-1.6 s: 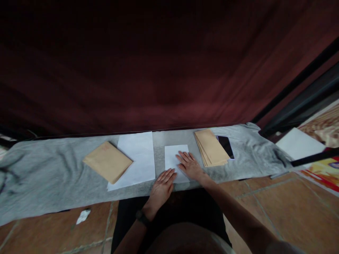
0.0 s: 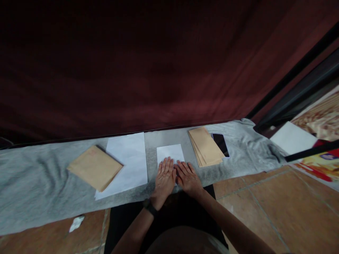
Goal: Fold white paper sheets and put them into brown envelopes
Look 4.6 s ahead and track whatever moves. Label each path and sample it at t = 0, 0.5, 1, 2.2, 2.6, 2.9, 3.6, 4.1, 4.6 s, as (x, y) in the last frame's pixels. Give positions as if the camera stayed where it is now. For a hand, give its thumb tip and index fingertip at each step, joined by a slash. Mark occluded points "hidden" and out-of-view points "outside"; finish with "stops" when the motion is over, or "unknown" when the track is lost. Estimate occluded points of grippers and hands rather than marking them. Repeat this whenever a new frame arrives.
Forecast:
left hand: (173, 172)/(173, 160) (167, 158)/(165, 147) (175, 168)/(173, 158) (170, 189)/(168, 175) (164, 188)/(168, 177) (161, 188)/(169, 178) (159, 186)/(165, 182) (160, 171)/(160, 172) (159, 164)/(158, 165)
right hand: (176, 178)/(175, 167) (176, 178)/(175, 166) (176, 178)/(175, 166) (183, 184)/(180, 172) (186, 185)/(183, 172) (187, 183)/(181, 173) (190, 180)/(182, 177) (185, 166)/(183, 167) (183, 160)/(184, 160)

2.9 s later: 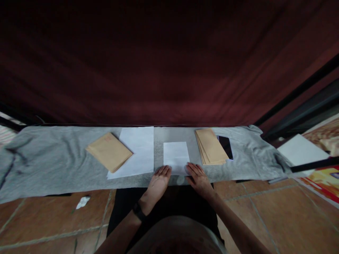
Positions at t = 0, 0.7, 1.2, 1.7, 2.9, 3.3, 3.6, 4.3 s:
left hand: (165, 178)/(172, 171) (164, 176)/(169, 173) (166, 163)/(165, 164) (165, 156)/(164, 157) (166, 155)/(163, 155) (177, 159)/(177, 151) (177, 159)/(174, 150) (173, 159)/(169, 149)
right hand: (190, 177)/(185, 167) (192, 175)/(186, 171) (189, 161)/(187, 163) (187, 156)/(188, 157) (175, 160)/(176, 150) (177, 161)/(176, 151) (178, 161)/(176, 150) (186, 160)/(187, 150)

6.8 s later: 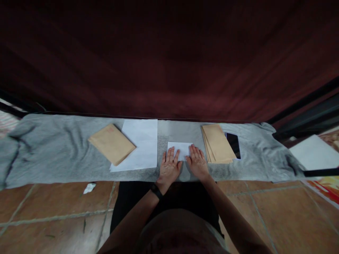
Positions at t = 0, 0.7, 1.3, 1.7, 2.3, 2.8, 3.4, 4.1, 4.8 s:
left hand: (180, 162)/(179, 151) (178, 163)/(179, 152) (179, 163)/(177, 151) (179, 163)/(175, 150) (170, 154)/(171, 145) (170, 156)/(169, 144) (172, 157)/(170, 145) (173, 160)/(176, 151) (173, 160)/(177, 152)
right hand: (188, 157)/(190, 147) (178, 160)/(176, 150) (183, 161)/(183, 150) (187, 162)/(189, 151) (188, 161)/(189, 151) (188, 161)/(190, 151) (182, 158)/(181, 149) (177, 159)/(176, 150) (186, 158)/(187, 148)

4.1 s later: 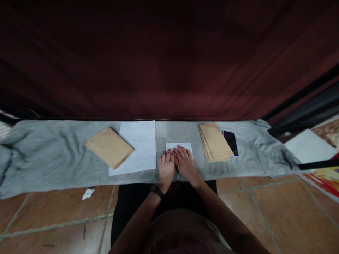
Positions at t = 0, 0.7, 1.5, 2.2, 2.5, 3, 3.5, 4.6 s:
left hand: (171, 161)/(175, 152) (172, 161)/(176, 152) (171, 161)/(175, 153) (171, 161)/(174, 152) (171, 161)/(174, 153) (170, 159)/(170, 151) (170, 155)/(164, 146) (170, 152)/(167, 140)
right hand: (176, 159)/(174, 150) (185, 158)/(185, 148) (183, 158)/(183, 149) (181, 155)/(181, 147) (188, 157)/(188, 147) (191, 158)/(191, 149) (181, 165)/(182, 154) (192, 160)/(190, 152)

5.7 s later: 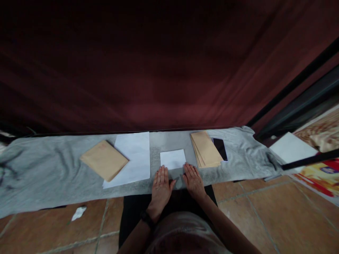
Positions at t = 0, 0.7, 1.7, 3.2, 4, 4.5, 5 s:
left hand: (173, 180)/(167, 169) (176, 174)/(178, 162) (171, 162)/(167, 154) (173, 165)/(168, 154) (174, 165)/(168, 154) (174, 164)/(168, 154) (176, 165)/(175, 156)
right hand: (184, 176)/(183, 166) (180, 171)/(177, 162) (181, 160)/(182, 152) (177, 164)/(174, 157) (179, 157)/(178, 150) (182, 167)/(181, 158) (186, 173)/(182, 166)

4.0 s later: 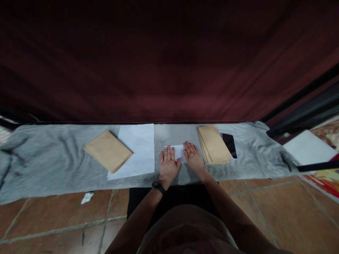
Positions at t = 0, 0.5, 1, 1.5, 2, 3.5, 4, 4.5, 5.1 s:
left hand: (179, 159)/(173, 148) (179, 159)/(173, 148) (182, 160)/(181, 151) (194, 158)/(192, 149) (188, 156)/(186, 145) (183, 172)/(184, 162) (179, 171)/(182, 161) stops
right hand: (185, 152)/(184, 144) (188, 162)/(187, 153) (192, 169)/(187, 161) (192, 169)/(188, 160) (192, 169)/(187, 159) (191, 169)/(187, 160) (184, 172)/(181, 162) (193, 170)/(191, 160) (182, 167)/(179, 158)

